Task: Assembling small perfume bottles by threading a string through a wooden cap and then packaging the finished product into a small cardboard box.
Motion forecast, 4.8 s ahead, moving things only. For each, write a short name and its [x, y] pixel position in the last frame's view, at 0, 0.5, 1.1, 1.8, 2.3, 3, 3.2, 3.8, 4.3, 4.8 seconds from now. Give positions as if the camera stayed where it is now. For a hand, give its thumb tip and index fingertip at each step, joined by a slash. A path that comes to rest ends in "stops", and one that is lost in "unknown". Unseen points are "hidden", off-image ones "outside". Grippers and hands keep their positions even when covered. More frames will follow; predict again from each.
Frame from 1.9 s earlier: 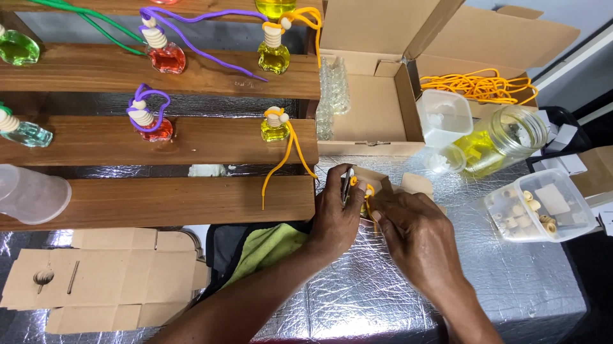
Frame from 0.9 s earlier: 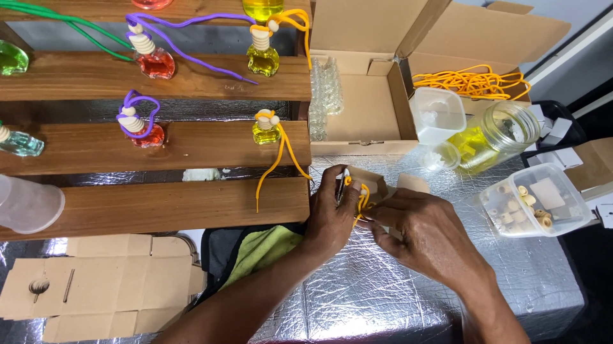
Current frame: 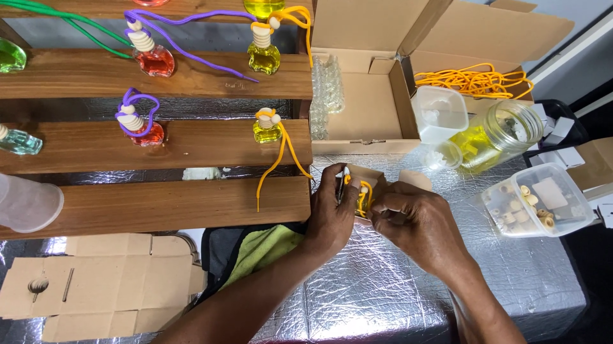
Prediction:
small white cardboard box with brown interior: [365, 195] [366, 199] [368, 198] [370, 197] [370, 202] [372, 205] [373, 205] [366, 202] [366, 203] [374, 200]
small perfume bottle with orange string: [363, 198] [367, 204] [367, 202] [367, 201] [371, 207] [369, 208] [369, 208] hidden hidden [369, 205]
left hand: [352, 181]/[348, 168] [357, 185]/[354, 168] [358, 184]/[351, 169] [358, 181]/[352, 168] [365, 190]/[360, 171] [361, 189]/[355, 171] stops
right hand: [367, 213]/[367, 213] [376, 196]/[369, 190] [387, 182]/[390, 168] [440, 187]/[422, 164] [384, 218]/[389, 162] [396, 216]/[391, 178] [393, 214]/[390, 177] [368, 242]/[371, 162] [358, 245]/[360, 163] [364, 231]/[373, 169]

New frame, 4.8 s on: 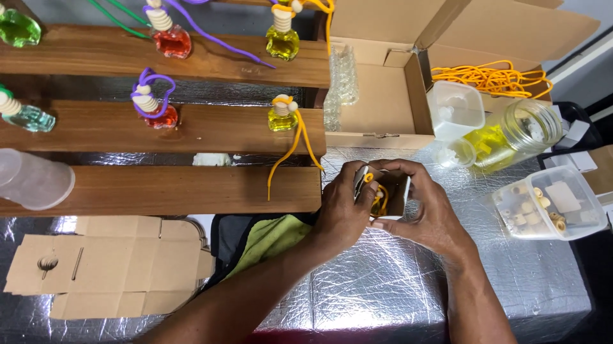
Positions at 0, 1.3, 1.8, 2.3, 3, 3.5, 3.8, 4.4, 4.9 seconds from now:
left hand: [368, 183]/[366, 168] [377, 182]/[375, 161] [391, 194]/[369, 151] [384, 190]/[377, 177] [390, 195]/[381, 181] [393, 200]/[382, 181] [390, 199]/[381, 172] [399, 211]/[392, 170] [395, 218]/[388, 170]
right hand: [373, 225]/[386, 164] [366, 220]/[385, 143] [375, 214]/[389, 147] [382, 214]/[395, 144] [398, 184]/[391, 165] [402, 181]/[392, 166] [398, 183]/[396, 167] [411, 178]/[403, 173] [398, 189]/[398, 169]

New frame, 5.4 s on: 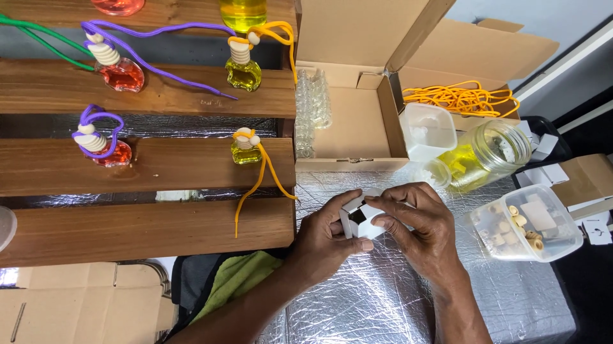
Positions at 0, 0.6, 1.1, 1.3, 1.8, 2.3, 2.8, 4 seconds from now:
small white cardboard box with brown interior: [364, 219] [367, 218] [367, 219] [367, 219] [368, 217] [360, 212] [384, 230] [574, 139]
left hand: [371, 246]/[363, 194] [373, 249]/[366, 193] [372, 250]/[365, 193] [372, 250]/[369, 195] [366, 240]/[366, 197] [355, 209]/[350, 197] [364, 217]/[363, 191] [381, 261]/[396, 248]
right hand: [375, 220]/[370, 200] [380, 217]/[374, 206] [381, 218]/[378, 212] [380, 216]/[379, 210] [376, 213]/[380, 181] [350, 242]/[368, 181] [400, 221]/[393, 189] [596, 139]/[593, 148]

